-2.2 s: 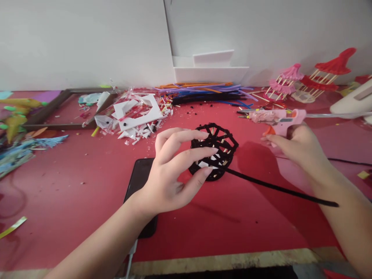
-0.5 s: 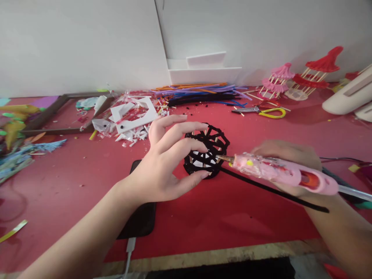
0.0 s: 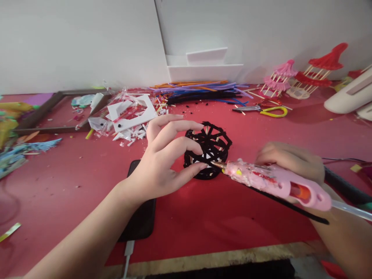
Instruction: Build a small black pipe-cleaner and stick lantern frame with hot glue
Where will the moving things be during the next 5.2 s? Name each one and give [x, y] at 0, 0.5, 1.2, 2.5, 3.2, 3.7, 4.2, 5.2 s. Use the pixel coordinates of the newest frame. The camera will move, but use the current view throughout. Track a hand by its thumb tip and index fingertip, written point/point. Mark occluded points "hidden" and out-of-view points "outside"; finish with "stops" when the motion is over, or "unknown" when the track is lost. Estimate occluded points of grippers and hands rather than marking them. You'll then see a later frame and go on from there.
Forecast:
pink hot glue gun: [274, 182] [276, 184] [286, 182] [260, 123] [244, 131] stops
black pipe-cleaner and stick lantern frame: [207, 150] [206, 151] [207, 151] [204, 151] [204, 149] [204, 150] [203, 151] [199, 152]
long black pipe cleaner: [278, 201] [279, 202] [277, 196] [274, 196] [247, 179] [256, 152] [256, 155] [238, 161]
left hand: [203, 162]/[199, 157] [203, 163]/[203, 155] [201, 165]/[201, 157] [208, 171]/[203, 150] [204, 163]/[201, 158] [205, 165]/[201, 160] [205, 165]/[200, 153] [202, 165]/[202, 163]
right hand: [263, 164]/[262, 171] [265, 165]/[267, 175] [275, 161]/[275, 173] [258, 135]/[266, 131] [238, 185]/[238, 172] [240, 155]/[236, 158] [232, 155]/[217, 155] [218, 166]/[209, 155]

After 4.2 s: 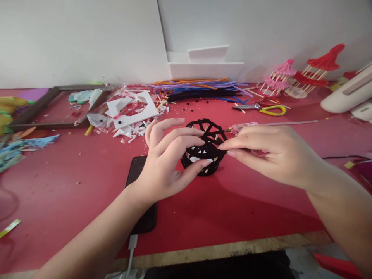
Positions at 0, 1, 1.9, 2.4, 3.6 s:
long black pipe cleaner: [256, 152] [237, 158] [230, 158] [235, 179] hidden
left hand: [207, 160]/[203, 148] [204, 160]/[205, 157] [200, 158]/[203, 154] [201, 159]/[203, 156] [178, 131]/[179, 135]
right hand: [233, 151]/[219, 150] [221, 161]/[212, 150] [221, 158]/[214, 153] [227, 170]/[217, 162] [228, 169]/[213, 165]

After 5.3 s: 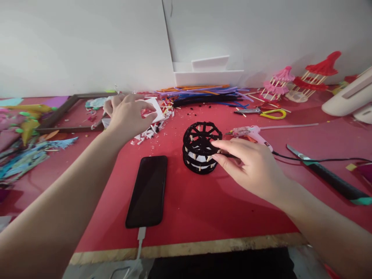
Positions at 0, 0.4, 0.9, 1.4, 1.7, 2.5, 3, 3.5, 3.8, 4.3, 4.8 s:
long black pipe cleaner: [231, 156] [224, 153] [224, 154] [224, 155] [224, 157] [223, 153] [223, 154] [219, 155] stops
right hand: [218, 155]/[211, 146] [217, 153]/[211, 145] [219, 155]/[213, 148] [220, 156]/[213, 148] [220, 158]/[213, 148] [218, 155]/[212, 148] [219, 156]/[212, 148] [219, 157]/[211, 153] stops

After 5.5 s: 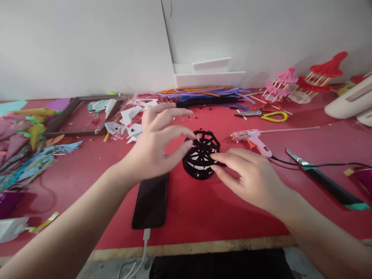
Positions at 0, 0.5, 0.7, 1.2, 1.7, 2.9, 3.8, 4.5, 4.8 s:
pink hot glue gun: [252, 138] [252, 138] [252, 138] [252, 138] [248, 137] [262, 177] [255, 181] [257, 177] [259, 175]
long black pipe cleaner: [220, 164] [218, 163] [219, 163] [241, 164] [247, 162] [249, 186] [248, 192] [245, 185] [236, 174]
left hand: [185, 139]/[190, 138] [202, 166]/[205, 163] [203, 165]/[207, 164] [203, 164]/[205, 164] [205, 162]/[205, 164] [203, 162]/[201, 163] [200, 163]/[198, 163] [201, 162]/[199, 161] [202, 161]/[202, 160]
right hand: [218, 165]/[212, 160] [218, 165]/[212, 159] [219, 164]/[212, 159] [243, 150]/[238, 139] [246, 146]/[255, 149] [245, 173]/[245, 173] [252, 171]/[251, 175] [251, 171]/[255, 174] [252, 171]/[256, 172]

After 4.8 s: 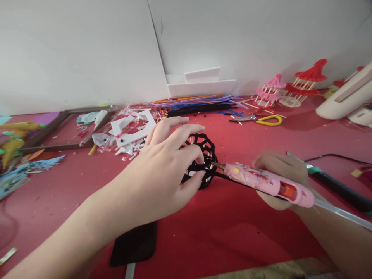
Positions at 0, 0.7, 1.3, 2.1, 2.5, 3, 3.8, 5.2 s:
pink hot glue gun: [265, 182] [268, 182] [267, 177] [261, 146] [249, 137] [247, 140] stops
black pipe-cleaner and stick lantern frame: [197, 161] [196, 162] [196, 162] [195, 162] [196, 162] [196, 163] [208, 169] [212, 171]
long black pipe cleaner: [238, 183] [251, 188] [250, 196] [252, 200] [253, 196] [249, 189] [246, 180] [244, 176]
left hand: [198, 169]/[198, 169] [190, 171]/[193, 172] [186, 171]/[193, 171] [188, 172]/[192, 171] [195, 171]/[194, 172] [198, 172]/[196, 172] [200, 172]/[206, 180] [203, 191]/[214, 167]
right hand: [256, 179]/[261, 180] [260, 178]/[260, 177] [255, 172]/[260, 174] [253, 156]/[256, 157] [246, 143]/[258, 155] [249, 153]/[243, 148] [243, 180]/[240, 184] [233, 179]/[227, 177]

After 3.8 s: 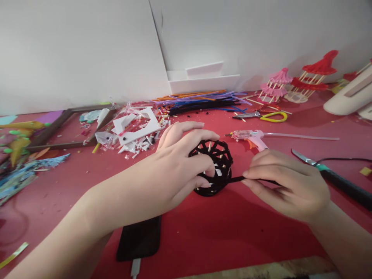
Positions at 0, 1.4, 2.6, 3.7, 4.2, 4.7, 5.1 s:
pink hot glue gun: [251, 137] [251, 137] [251, 137] [253, 137] [262, 147] [276, 164] [298, 188]
long black pipe cleaner: [250, 179] [248, 175] [244, 183] [249, 187] [250, 186] [249, 195] [233, 191]
left hand: [203, 171]/[210, 179] [207, 190]/[217, 166] [222, 180]/[218, 179] [217, 183]/[215, 183] [216, 183]/[215, 184] [211, 183]/[210, 188] [210, 183]/[208, 189]
right hand: [247, 178]/[244, 183] [236, 178]/[231, 176] [236, 185]/[229, 182] [257, 147]/[262, 146] unknown

